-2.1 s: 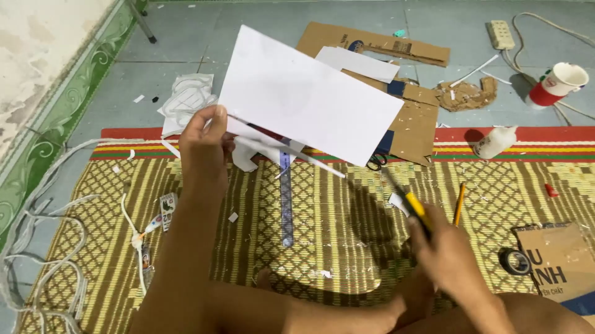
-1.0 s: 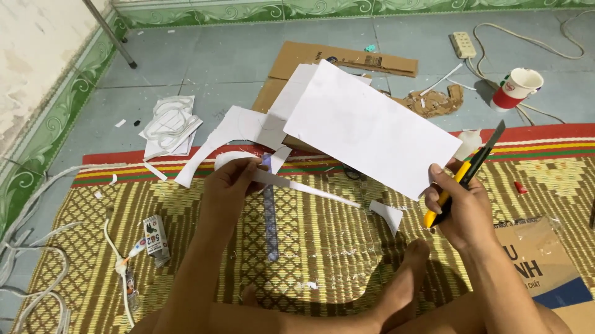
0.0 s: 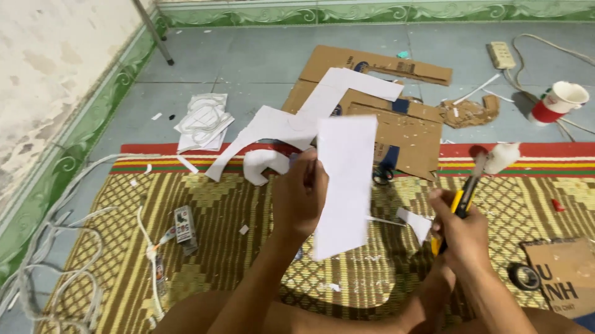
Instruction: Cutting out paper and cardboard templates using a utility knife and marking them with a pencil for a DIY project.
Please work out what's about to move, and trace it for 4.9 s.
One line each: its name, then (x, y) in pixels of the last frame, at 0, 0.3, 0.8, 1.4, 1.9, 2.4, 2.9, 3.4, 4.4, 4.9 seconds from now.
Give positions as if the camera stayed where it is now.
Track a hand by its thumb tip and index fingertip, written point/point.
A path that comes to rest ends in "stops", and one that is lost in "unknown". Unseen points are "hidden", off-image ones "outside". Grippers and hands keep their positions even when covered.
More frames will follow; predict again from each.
white rectangular foam board: (345, 184) (372, 210) (382, 221) (361, 233) (345, 244) (342, 248) (336, 251) (364, 261) (364, 184) (361, 179)
yellow and black utility knife: (462, 199) (448, 202) (438, 200) (472, 186) (419, 199) (438, 197) (437, 192) (443, 198) (451, 198) (450, 207)
left hand: (320, 167)/(319, 157) (361, 203)/(365, 191) (374, 208)/(386, 198) (362, 200)/(363, 192) (368, 209)/(373, 209) (357, 210)/(360, 213) (358, 217)/(354, 221) (364, 219)/(386, 232) (340, 194)/(346, 176) (336, 196)/(340, 176)
right hand: (434, 200)/(433, 199) (403, 206)/(418, 196) (399, 202)/(409, 198) (437, 181)/(439, 179) (399, 208)/(400, 213) (403, 204)/(416, 212) (414, 196)/(419, 197) (414, 196)/(420, 207) (424, 192)/(421, 187) (423, 205)/(419, 199)

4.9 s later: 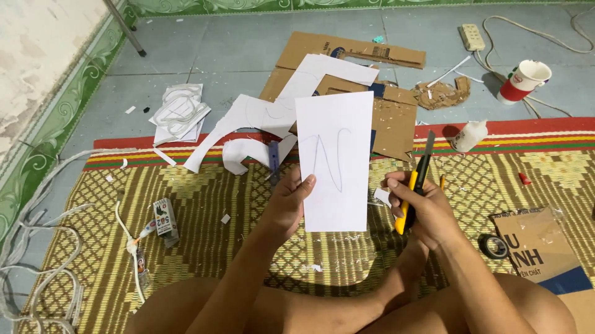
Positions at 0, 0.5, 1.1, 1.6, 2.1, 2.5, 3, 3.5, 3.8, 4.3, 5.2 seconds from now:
white rectangular foam board: (335, 161) (346, 197) (349, 214) (349, 181) (340, 175) (341, 176) (333, 175) (254, 248) (332, 211) (325, 216) (319, 242)
yellow and black utility knife: (416, 182) (423, 166) (416, 164) (378, 179) (360, 195) (362, 193) (373, 188) (358, 197) (358, 197) (363, 195) (378, 191)
left hand: (311, 179)/(315, 159) (325, 189)/(330, 176) (350, 199)/(367, 183) (341, 193)/(333, 191) (335, 185)/(329, 184) (335, 186)/(331, 184) (328, 184)/(323, 184) (328, 187)/(325, 188) (332, 188)/(324, 188) (329, 190)/(324, 183) (339, 202)/(345, 203)
right hand: (392, 182)/(389, 176) (414, 171)/(400, 158) (391, 179)/(404, 186) (381, 193)/(373, 178) (363, 214)/(366, 191) (366, 210)/(369, 189) (380, 206)/(384, 186) (363, 214)/(365, 191) (362, 213)/(362, 191) (367, 210)/(369, 193) (363, 202)/(361, 199)

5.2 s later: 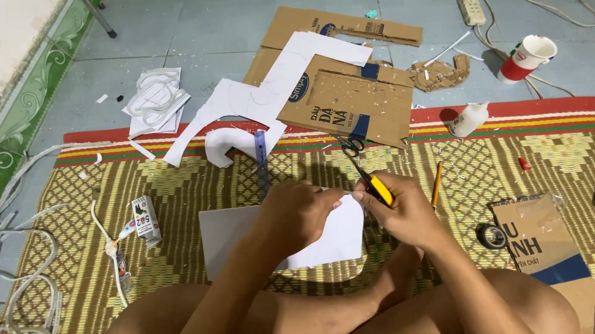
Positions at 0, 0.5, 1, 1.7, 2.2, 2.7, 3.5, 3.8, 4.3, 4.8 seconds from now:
white rectangular foam board: (311, 243) (310, 248) (264, 224) (242, 197) (240, 194) (241, 193) (221, 188) (227, 189) (235, 190) (229, 191)
yellow and black utility knife: (376, 186) (404, 169) (387, 181) (358, 206) (354, 205) (354, 203) (376, 196) (364, 199) (355, 201) (359, 201)
left hand: (333, 200)/(340, 200) (336, 205)/(328, 218) (346, 209)/(341, 193) (329, 179)/(317, 182) (325, 179)/(316, 177) (326, 177)/(315, 176) (308, 166)/(302, 160) (315, 169)/(306, 165) (320, 172)/(309, 169) (315, 169)/(304, 171)
right hand: (359, 197)/(356, 195) (376, 173)/(378, 167) (365, 192)/(365, 194) (357, 215)/(357, 186) (356, 216)/(349, 187) (358, 213)/(350, 183) (375, 208)/(367, 186) (363, 208)/(354, 183) (356, 211)/(347, 182) (361, 210)/(352, 182)

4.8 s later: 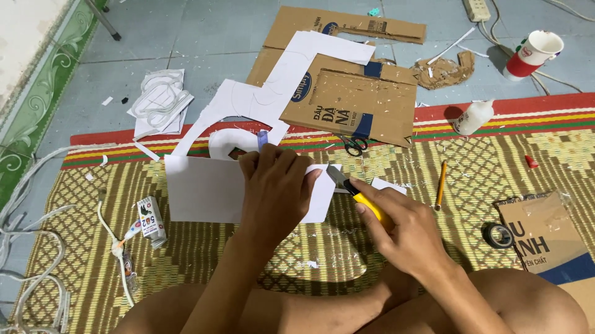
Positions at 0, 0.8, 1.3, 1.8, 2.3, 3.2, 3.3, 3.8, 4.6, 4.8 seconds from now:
white rectangular foam board: (231, 190) (243, 197) (240, 193) (226, 183) (237, 176) (210, 172) (221, 174) (234, 177) (249, 189) (309, 207)
yellow and black utility knife: (362, 199) (356, 195) (362, 192) (385, 185) (356, 195) (379, 184) (369, 188) (354, 194) (396, 181) (392, 178)
left hand: (316, 168)/(306, 169) (329, 179)/(320, 175) (327, 175)/(314, 174) (317, 165)/(310, 162) (316, 173)/(324, 169) (304, 155)/(304, 158) (312, 160)/(313, 163) (323, 161)/(321, 164) (333, 173)/(328, 163) (335, 181)/(338, 173)
right hand: (363, 208)/(354, 180) (357, 208)/(358, 178) (363, 205)/(370, 183) (386, 195)/(391, 171) (355, 208)/(357, 180) (376, 194)/(379, 168) (367, 198)/(370, 173) (354, 208)/(354, 180) (367, 192)/(379, 164) (368, 191)/(373, 168)

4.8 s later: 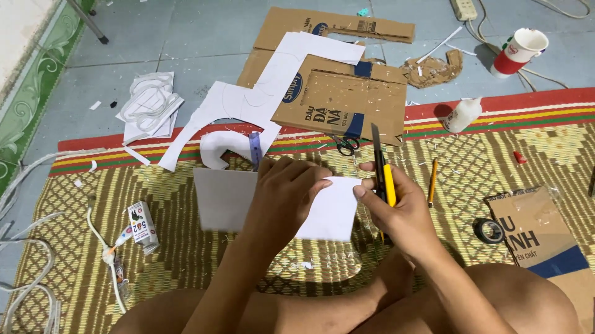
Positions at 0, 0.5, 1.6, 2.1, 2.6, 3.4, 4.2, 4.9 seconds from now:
white rectangular foam board: (302, 209) (320, 198) (304, 173) (240, 213) (221, 212) (229, 214) (237, 214) (319, 170)
yellow and black utility knife: (384, 178) (373, 183) (382, 177) (351, 194) (366, 188) (365, 187) (357, 189) (406, 176)
left hand: (328, 182)/(330, 174) (322, 181)/(320, 178) (296, 171)/(292, 170) (318, 178)/(313, 178) (299, 172)/(297, 175) (308, 178)/(307, 178) (317, 176)/(315, 177) (315, 179)/(319, 180)
right hand: (360, 192)/(365, 169) (364, 190)/(371, 164) (381, 188)/(384, 164) (352, 206)/(351, 182) (367, 197)/(368, 175) (366, 198)/(368, 177) (356, 202)/(358, 180) (371, 188)/(387, 160)

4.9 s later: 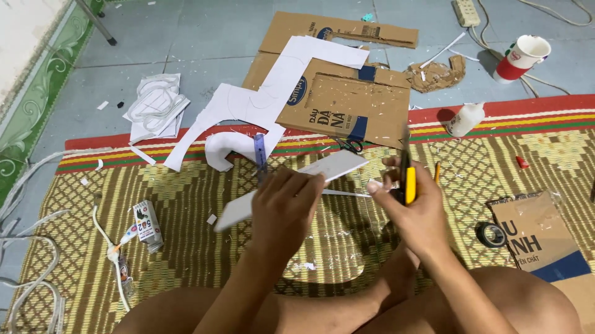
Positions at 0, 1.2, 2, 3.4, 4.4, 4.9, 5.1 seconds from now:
white rectangular foam board: (321, 172) (341, 170) (342, 171) (341, 176) (317, 201) stops
yellow and black utility knife: (407, 178) (384, 178) (388, 179) (439, 161) (418, 173) (416, 175) (409, 178)
left hand: (316, 180)/(320, 181) (330, 188)/(329, 195) (328, 188)/(326, 190) (277, 169)/(281, 159) (308, 174)/(303, 159) (320, 177)/(312, 141) (323, 176)/(316, 135)
right hand: (372, 189)/(388, 162) (359, 174)/(362, 159) (364, 175)/(372, 159) (416, 158)/(421, 146) (395, 174)/(398, 164) (396, 174)/(389, 164) (383, 185)/(385, 165)

